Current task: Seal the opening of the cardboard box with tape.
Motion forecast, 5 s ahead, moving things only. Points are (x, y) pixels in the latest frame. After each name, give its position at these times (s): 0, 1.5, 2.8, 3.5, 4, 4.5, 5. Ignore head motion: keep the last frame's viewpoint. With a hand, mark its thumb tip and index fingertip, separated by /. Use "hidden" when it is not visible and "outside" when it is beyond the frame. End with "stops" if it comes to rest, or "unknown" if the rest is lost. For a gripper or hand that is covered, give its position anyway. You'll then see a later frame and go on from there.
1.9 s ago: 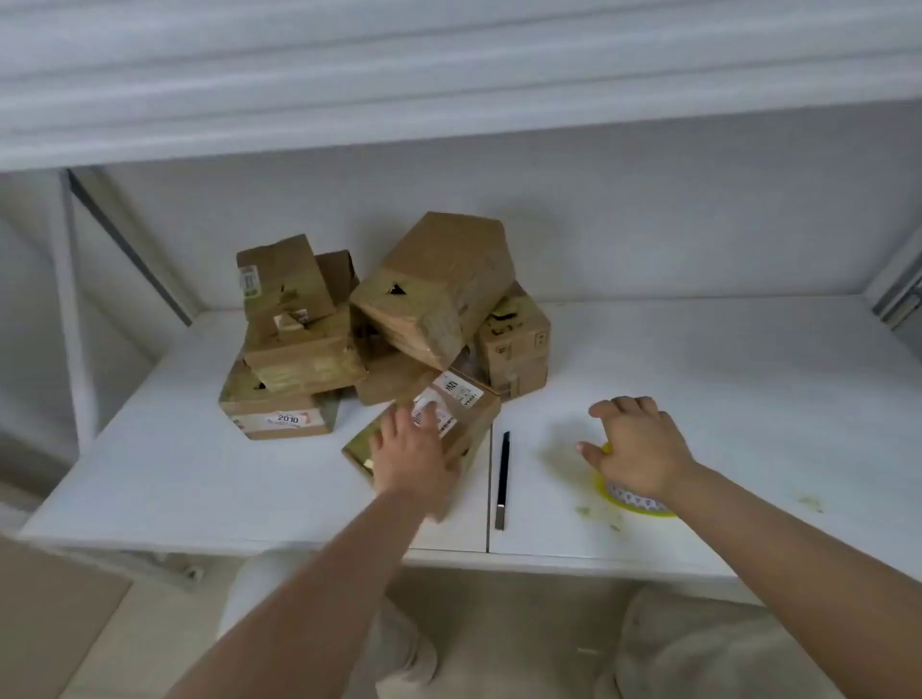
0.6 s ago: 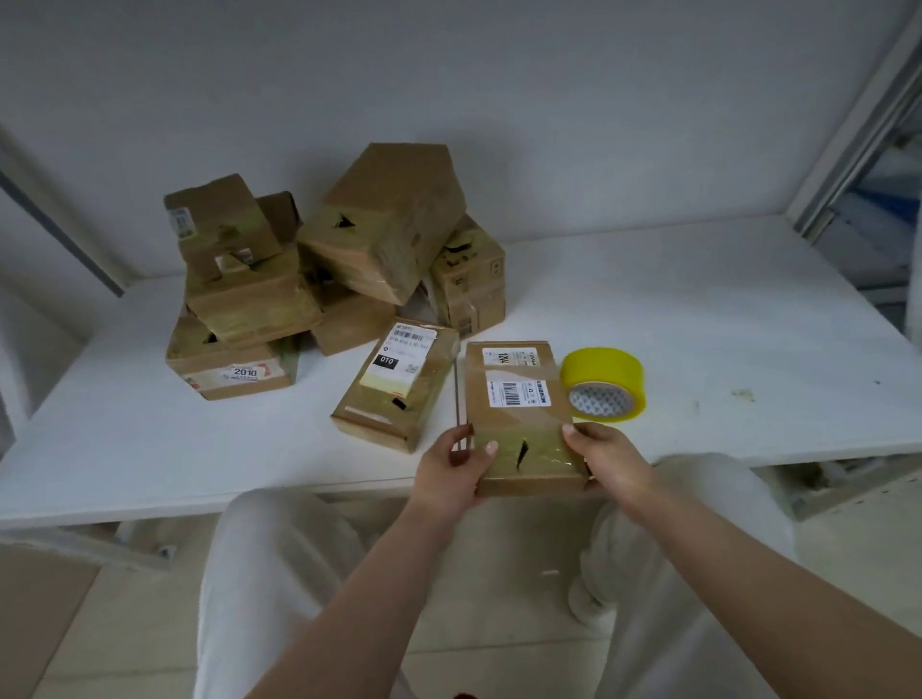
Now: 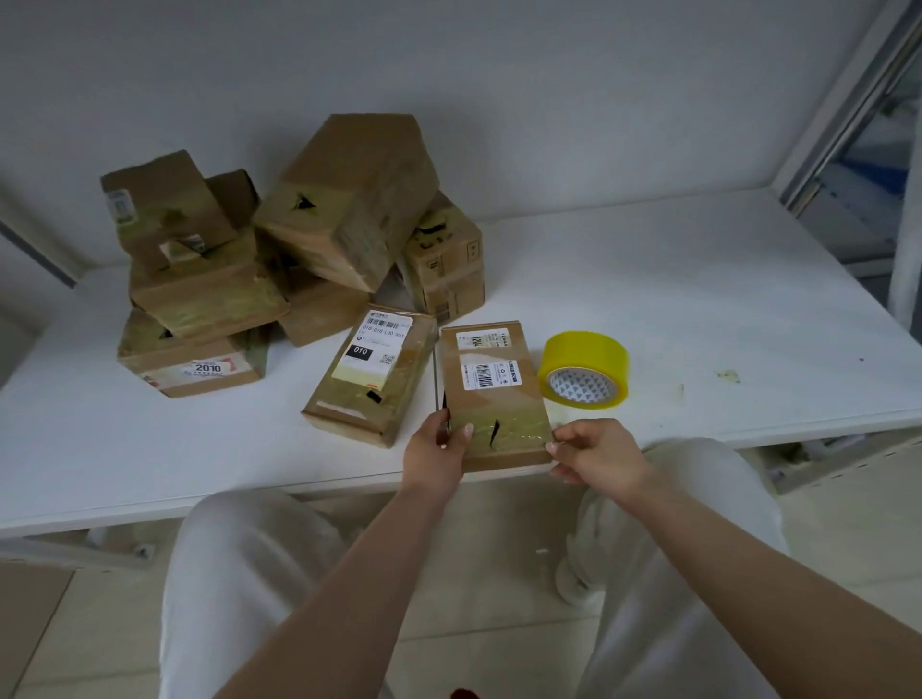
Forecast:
flat cardboard box with white labels: (494, 393) (458, 391) (523, 376) stops
roll of yellow tape: (583, 370) (586, 418) (689, 395) (702, 385) stops
left hand: (469, 424)/(457, 409) (422, 422)/(410, 398) (490, 399)/(477, 385) (476, 428)/(474, 401) (527, 475)/(524, 420) (533, 471)/(523, 408) (539, 466)/(531, 399)
right hand: (548, 448)/(549, 443) (543, 393)/(558, 402) (639, 345)/(675, 338) (597, 393)/(594, 364) (570, 474)/(556, 432) (561, 467)/(551, 429) (564, 462)/(553, 430)

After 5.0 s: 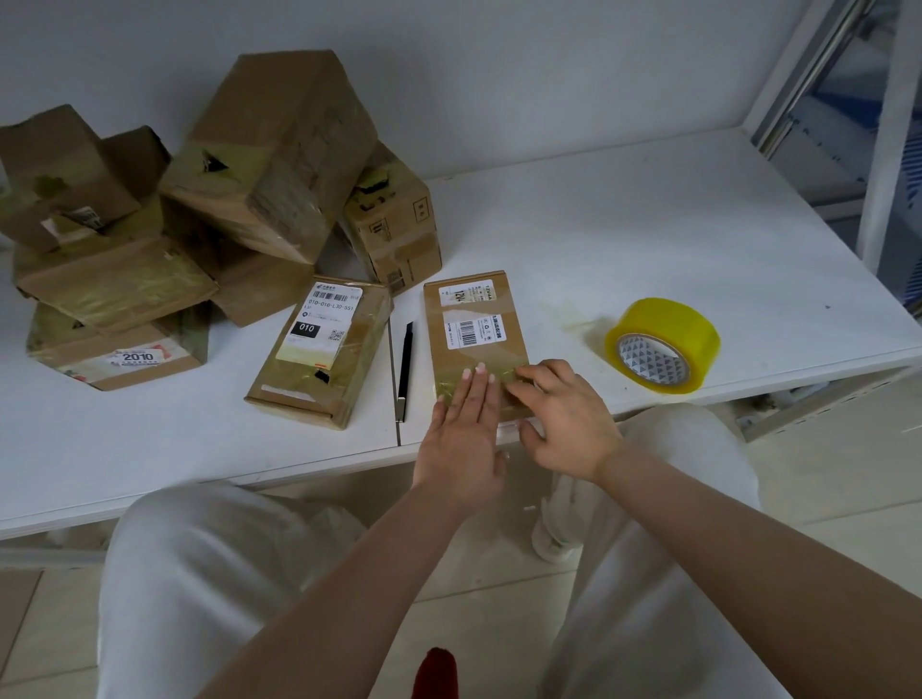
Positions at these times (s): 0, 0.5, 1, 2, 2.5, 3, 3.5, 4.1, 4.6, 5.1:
roll of yellow tape: (661, 346) (661, 346) (661, 346) (670, 373) (700, 394) (702, 372) (702, 434) (586, 403) (562, 384) (564, 389)
left hand: (499, 439)/(489, 370) (468, 443)/(457, 379) (465, 435)/(455, 377) (469, 423)/(469, 369) (498, 424)/(497, 374) (517, 420)/(523, 388) (483, 376)/(521, 411) (450, 374)/(444, 386) (451, 376)/(425, 374) (517, 438)/(489, 364)
right hand: (525, 433)/(514, 400) (491, 447)/(474, 380) (480, 428)/(468, 371) (619, 336)/(628, 336) (651, 368)/(653, 373) (635, 330)/(647, 324) (618, 373)/(593, 384) (524, 372)/(524, 365) (504, 365)/(513, 361) (505, 374)/(523, 373)

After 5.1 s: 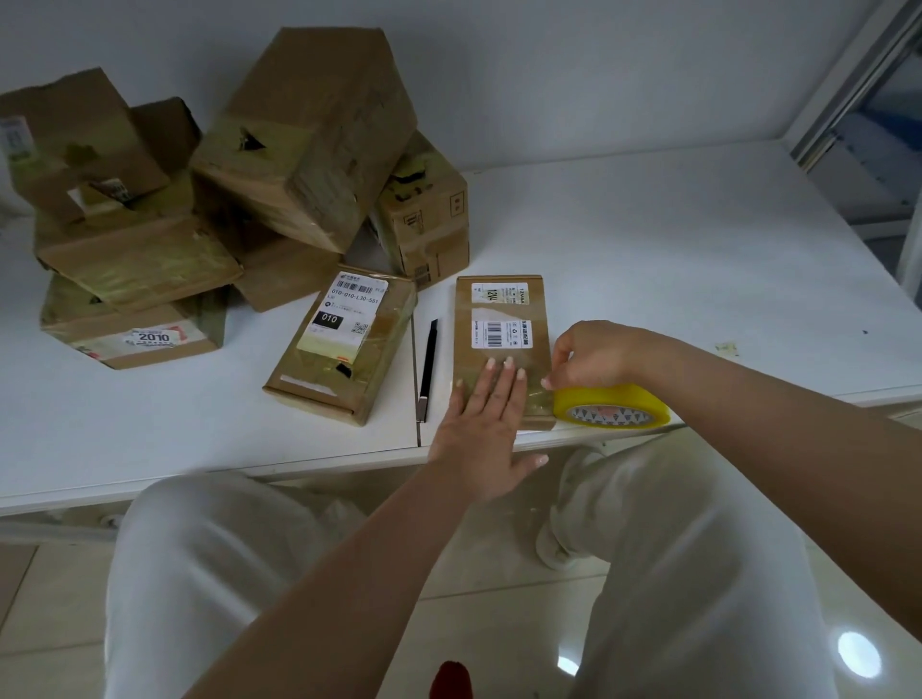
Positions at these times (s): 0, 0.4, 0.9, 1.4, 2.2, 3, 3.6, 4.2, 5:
roll of yellow tape: (609, 405) (628, 406) (621, 413) (617, 419) (617, 418) (625, 436) (656, 418) (653, 416) (620, 455)
black utility knife: (428, 369) (428, 369) (433, 338) (429, 355) (530, 385) (533, 390) (533, 353) (474, 428) (445, 356)
left hand: (544, 448)/(517, 369) (542, 464)/(519, 368) (437, 364)/(414, 343) (426, 367)/(427, 357) (514, 383)/(504, 400) (509, 383)/(499, 409) (506, 353)/(499, 379) (563, 395)/(507, 364) (537, 386)/(524, 412)
right hand: (536, 382)/(554, 381) (556, 380)/(563, 378) (545, 370)/(559, 378) (542, 374)/(555, 386) (547, 373)/(549, 384) (567, 392)/(572, 392) (604, 361)/(603, 368) (596, 356)/(597, 358) (547, 392)/(544, 406)

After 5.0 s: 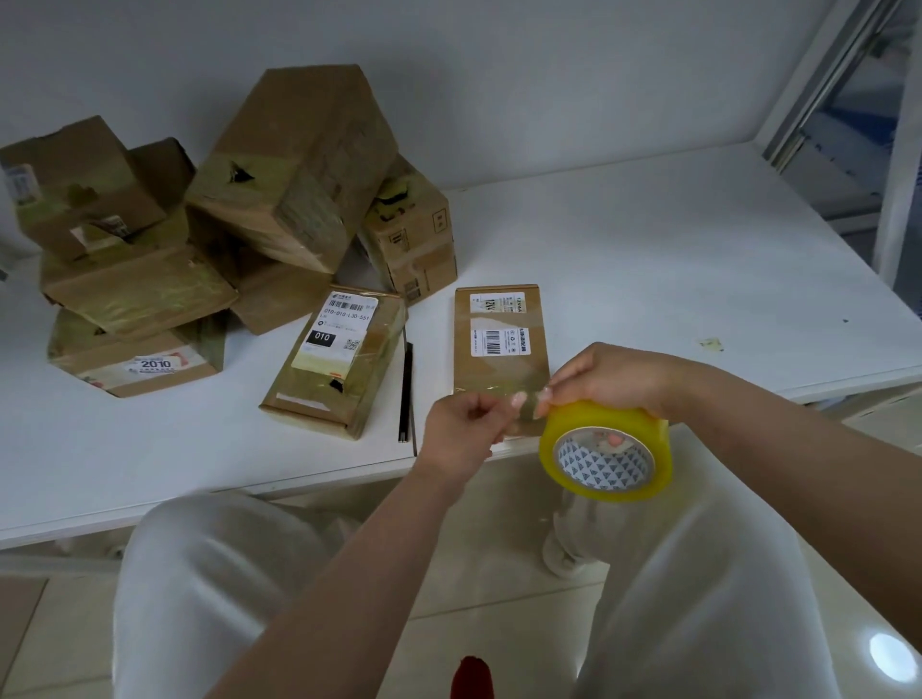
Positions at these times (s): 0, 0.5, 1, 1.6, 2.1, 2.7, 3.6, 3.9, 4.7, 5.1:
flat cardboard box with white labels: (501, 357) (501, 357) (501, 357) (501, 357) (508, 360) (467, 356) (387, 345) (417, 428) (444, 400) (429, 382)
roll of yellow tape: (605, 450) (626, 411) (614, 413) (608, 416) (612, 416) (605, 436) (486, 496) (515, 482) (492, 485) (478, 493)
left hand: (522, 388)/(511, 415) (462, 374)/(446, 399) (452, 377)/(437, 395) (420, 382)/(416, 389) (478, 381)/(465, 373) (424, 348)/(404, 362) (322, 371)/(365, 396) (404, 368)/(405, 392) (441, 392)/(392, 395) (419, 395)/(384, 389)
right hand: (531, 393)/(530, 407) (562, 377)/(579, 375) (549, 374)/(574, 373) (547, 380)/(574, 382) (547, 379)/(575, 384) (534, 410)/(540, 407) (423, 438)/(415, 432) (417, 438)/(438, 433) (475, 481)/(477, 478) (440, 452)/(465, 473)

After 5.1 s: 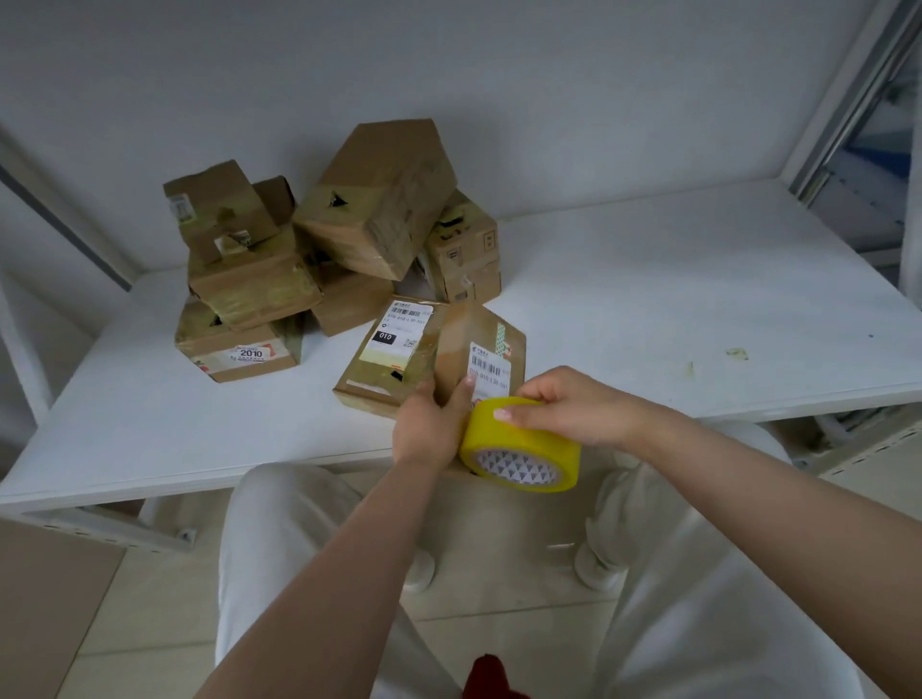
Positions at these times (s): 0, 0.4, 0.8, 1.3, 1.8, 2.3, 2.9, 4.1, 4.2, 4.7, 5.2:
flat cardboard box with white labels: (478, 368) (450, 345) (450, 344) (466, 335) (447, 348) (474, 326) (524, 389) (464, 358) (464, 359) (494, 342) (525, 360)
roll of yellow tape: (520, 445) (591, 413) (579, 417) (589, 403) (567, 419) (546, 411) (585, 429) (607, 416) (604, 418) (588, 418) (604, 415)
left hand: (472, 373)/(440, 373) (418, 319)/(417, 324) (411, 316)/(425, 335) (445, 332)/(444, 346) (388, 328)/(403, 365) (422, 331)/(450, 362) (542, 351)/(509, 394) (420, 335)/(417, 358) (417, 337)/(418, 361) (447, 321)/(454, 356) (505, 357)/(499, 362)
right hand: (490, 411)/(510, 428) (532, 370)/(588, 389) (527, 373)/(571, 398) (539, 366)/(562, 384) (543, 376)/(556, 397) (506, 377)/(515, 386) (515, 400)/(573, 405) (560, 387)/(590, 403) (559, 391)/(585, 406) (557, 393)/(573, 409) (559, 388)/(585, 407)

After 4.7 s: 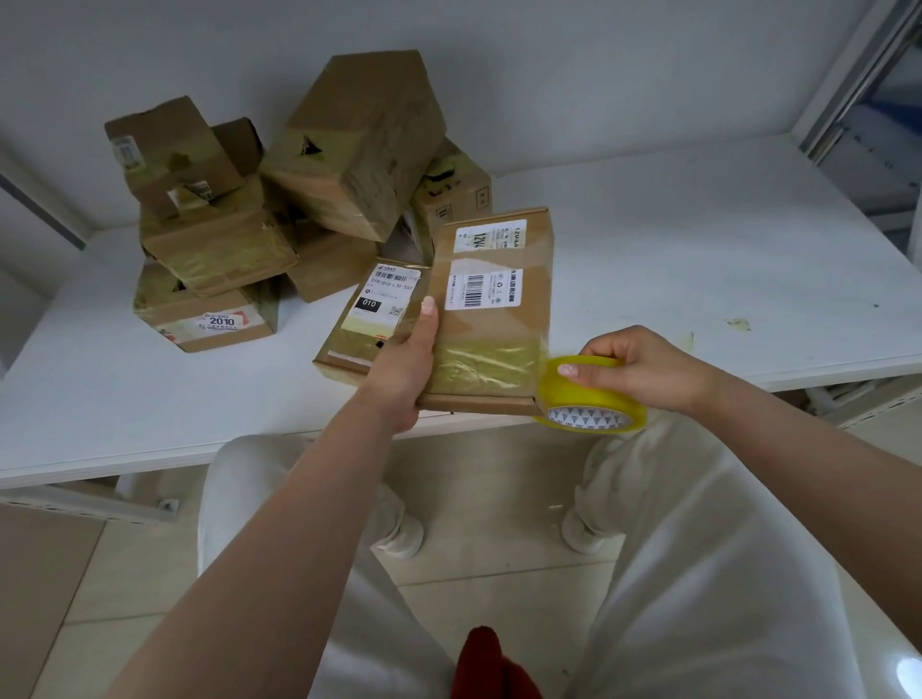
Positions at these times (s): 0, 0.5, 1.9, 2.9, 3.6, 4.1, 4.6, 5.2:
flat cardboard box with white labels: (488, 313) (521, 332) (472, 358) (484, 309) (517, 319) (520, 353) (503, 337) (489, 338)
roll of yellow tape: (589, 396) (606, 392) (571, 413) (585, 403) (611, 402) (614, 413) (590, 386) (588, 399)
left hand: (437, 289)/(445, 327) (500, 329)/(492, 334) (454, 331)/(430, 341) (426, 281)/(446, 304) (461, 290)/(479, 314) (530, 372)/(479, 336) (535, 408)/(490, 339) (493, 390)/(477, 343)
right hand: (558, 369)/(573, 386) (558, 363)/(585, 383) (548, 362)/(570, 393) (546, 345)/(582, 384) (572, 342)/(602, 389) (549, 361)/(580, 386) (534, 360)/(533, 349) (532, 362)/(570, 381)

